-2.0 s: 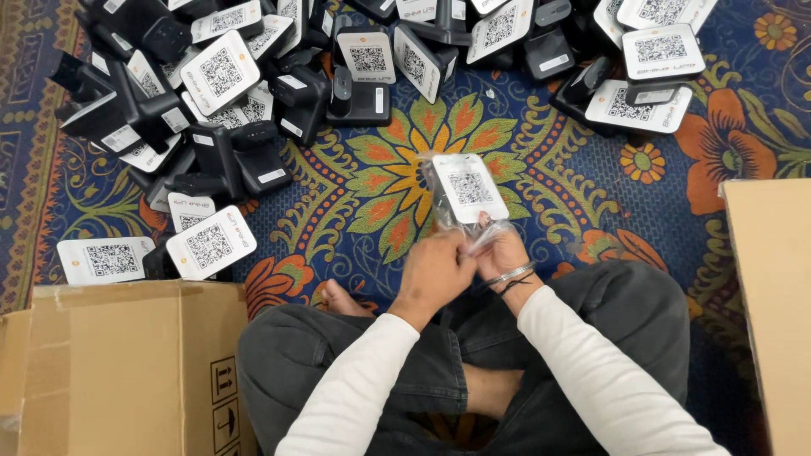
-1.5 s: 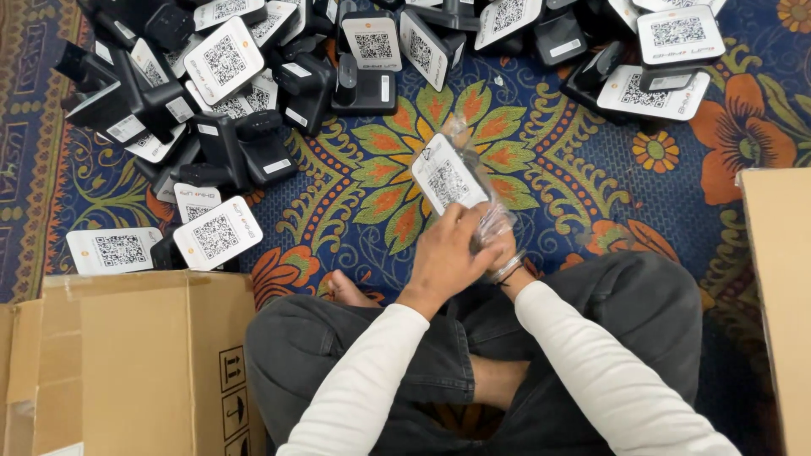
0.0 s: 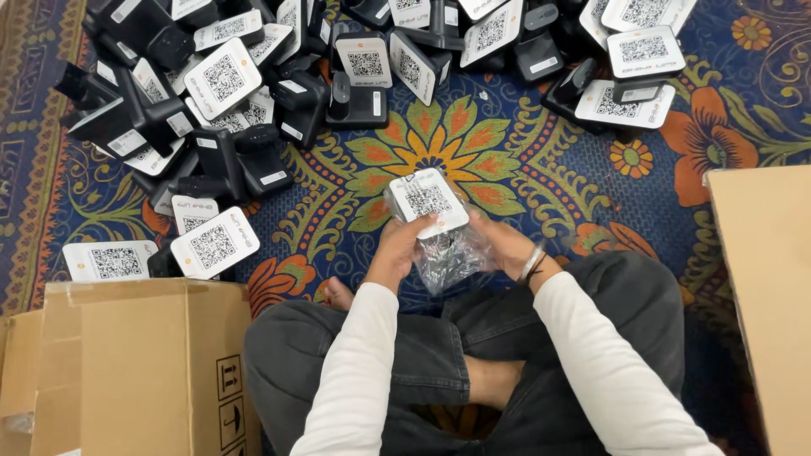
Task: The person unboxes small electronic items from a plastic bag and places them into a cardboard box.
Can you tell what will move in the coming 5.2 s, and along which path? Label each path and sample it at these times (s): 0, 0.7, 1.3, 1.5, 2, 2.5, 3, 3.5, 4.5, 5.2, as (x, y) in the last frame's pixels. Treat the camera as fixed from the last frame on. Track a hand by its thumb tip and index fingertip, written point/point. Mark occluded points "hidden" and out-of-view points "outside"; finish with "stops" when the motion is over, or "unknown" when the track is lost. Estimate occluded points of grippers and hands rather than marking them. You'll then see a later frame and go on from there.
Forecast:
QR code stand in clear plastic bag: (430, 209) (446, 242) (448, 217) (451, 217) (442, 224) (485, 201) outside outside outside outside
left hand: (431, 216)/(431, 209) (435, 256)/(427, 252) (421, 229)/(418, 212) (416, 236)/(403, 227) (430, 219)/(435, 229) (482, 224)/(480, 207) outside outside outside outside
right hand: (477, 209)/(466, 224) (464, 242)/(465, 245) (472, 219)/(469, 197) (476, 222)/(476, 200) (475, 237)/(463, 219) (517, 208)/(505, 208) outside outside outside outside

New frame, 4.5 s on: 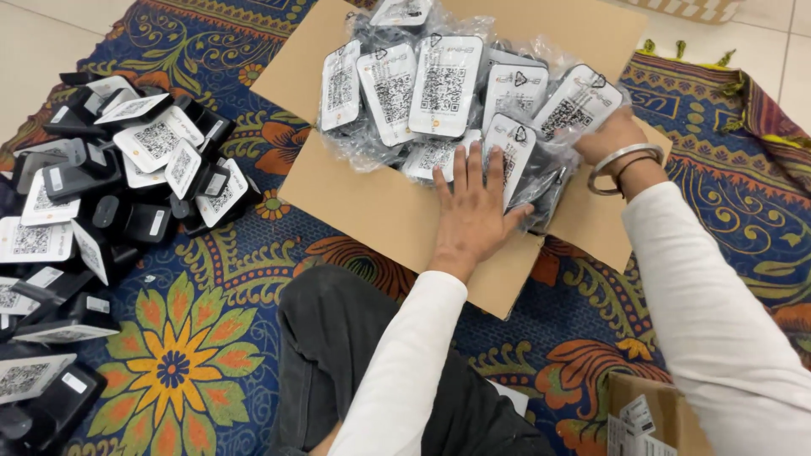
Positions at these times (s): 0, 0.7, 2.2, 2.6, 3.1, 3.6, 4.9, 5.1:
QR code stand in clear plastic bag: (577, 108) (598, 110) hidden hidden hidden hidden hidden hidden
clear plastic bag: hidden hidden outside outside outside outside (162, 453) (158, 434)
left hand: (532, 208)/(494, 148) (506, 249)/(458, 178) outside outside outside outside outside outside
right hand: (573, 144)/(613, 122) (512, 88)/(552, 53) outside outside outside outside (200, 438)/(187, 440) (202, 392)/(194, 387)

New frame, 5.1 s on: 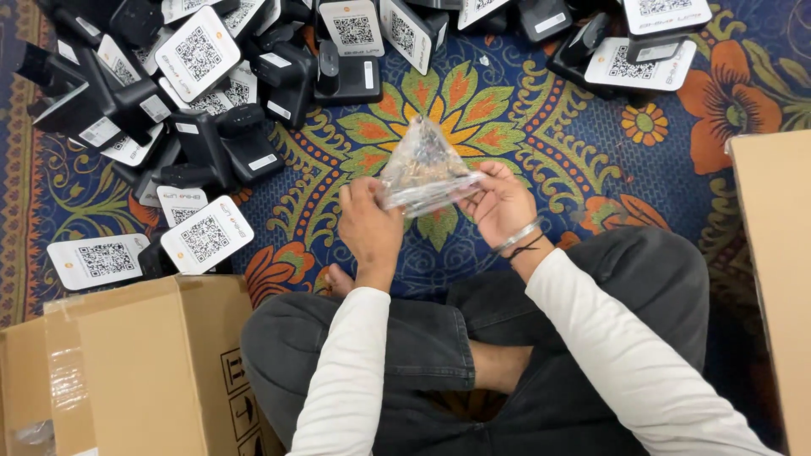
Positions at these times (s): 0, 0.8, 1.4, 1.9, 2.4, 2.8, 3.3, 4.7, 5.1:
clear plastic bag: (424, 171) (434, 199) (338, 195) (312, 153) (318, 160) (381, 180) (423, 167) (466, 177) (460, 194)
black stand with white QR code face: (346, 79) (346, 79) (346, 79) (337, 79) (374, 111) (440, 188) (456, 242) (474, 174) (462, 192)
left hand: (397, 201)/(377, 184) (402, 211)/(391, 190) (313, 178)/(308, 174) (282, 149)/(284, 144) (297, 141)/(298, 145) (367, 155)/(371, 157) (437, 188)/(442, 181) (486, 244)/(477, 239) (464, 239)/(454, 239)
right hand: (482, 178)/(482, 167) (447, 205)/(456, 200) (408, 173)/(414, 147) (366, 115)/(350, 59) (402, 116)/(402, 101) (460, 220)/(447, 195) (475, 254)/(468, 222) (481, 193)/(481, 190) (494, 185)/(501, 201)

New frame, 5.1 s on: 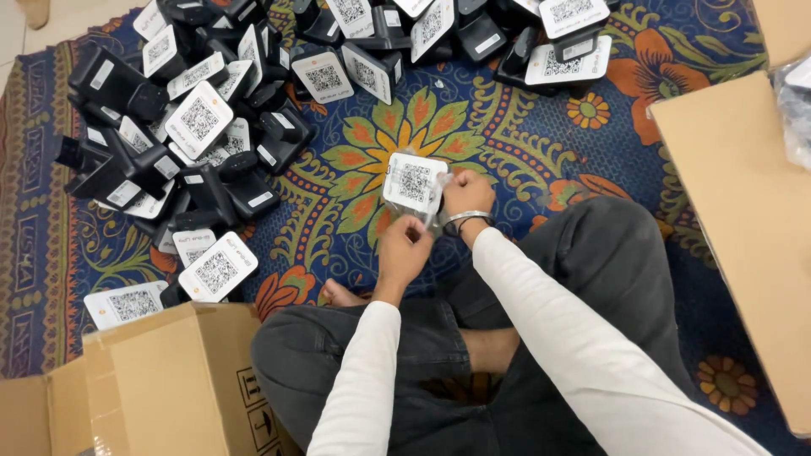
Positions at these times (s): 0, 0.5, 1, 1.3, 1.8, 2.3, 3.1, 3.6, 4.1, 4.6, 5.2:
clear plastic bag: (416, 187) (386, 179) (375, 192) (383, 166) stops
black stand with white QR code face: (414, 184) (388, 175) (375, 187) (387, 163) stops
left hand: (426, 226)/(419, 229) (407, 198)/(395, 189) (386, 230)/(342, 213) (442, 168)/(402, 129) (764, 144)/(745, 106) (759, 130)/(662, 115) (795, 177)/(696, 145) (809, 189)/(707, 152) outside outside outside
right hand: (445, 175)/(455, 189) (425, 200)/(433, 198) (419, 233)/(409, 225) (461, 180)/(457, 170) outside outside outside outside outside outside outside

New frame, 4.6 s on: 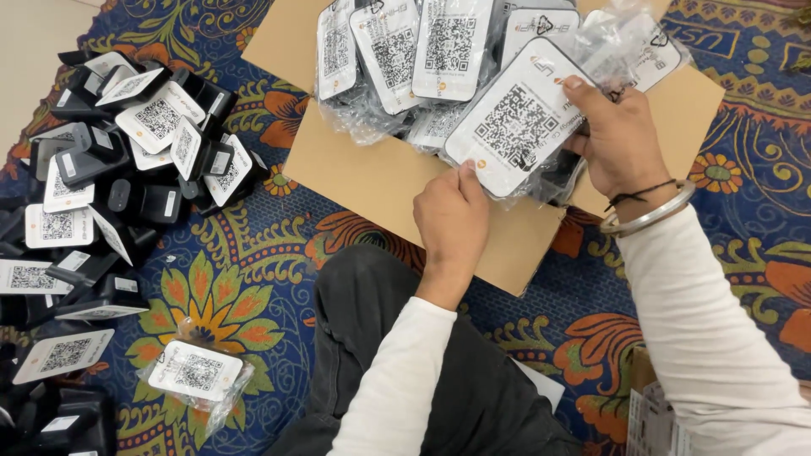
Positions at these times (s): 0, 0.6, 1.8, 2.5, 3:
QR code stand in clear plastic bag: (517, 120) (494, 143) (474, 116) (467, 131) (467, 131)
open cardboard box of bagged QR stands: (469, 117) (469, 117) (469, 117) (419, 102) (456, 113)
left hand: (470, 161)/(473, 180) (445, 73)/(478, 90) (479, 157)/(470, 154) (362, 134)/(321, 175) (397, 142)/(361, 160)
right hand: (572, 82)/(564, 79) (537, 110)/(478, 100) (488, 111)/(509, 57) (569, 112)/(576, 125) (588, 156)/(588, 161)

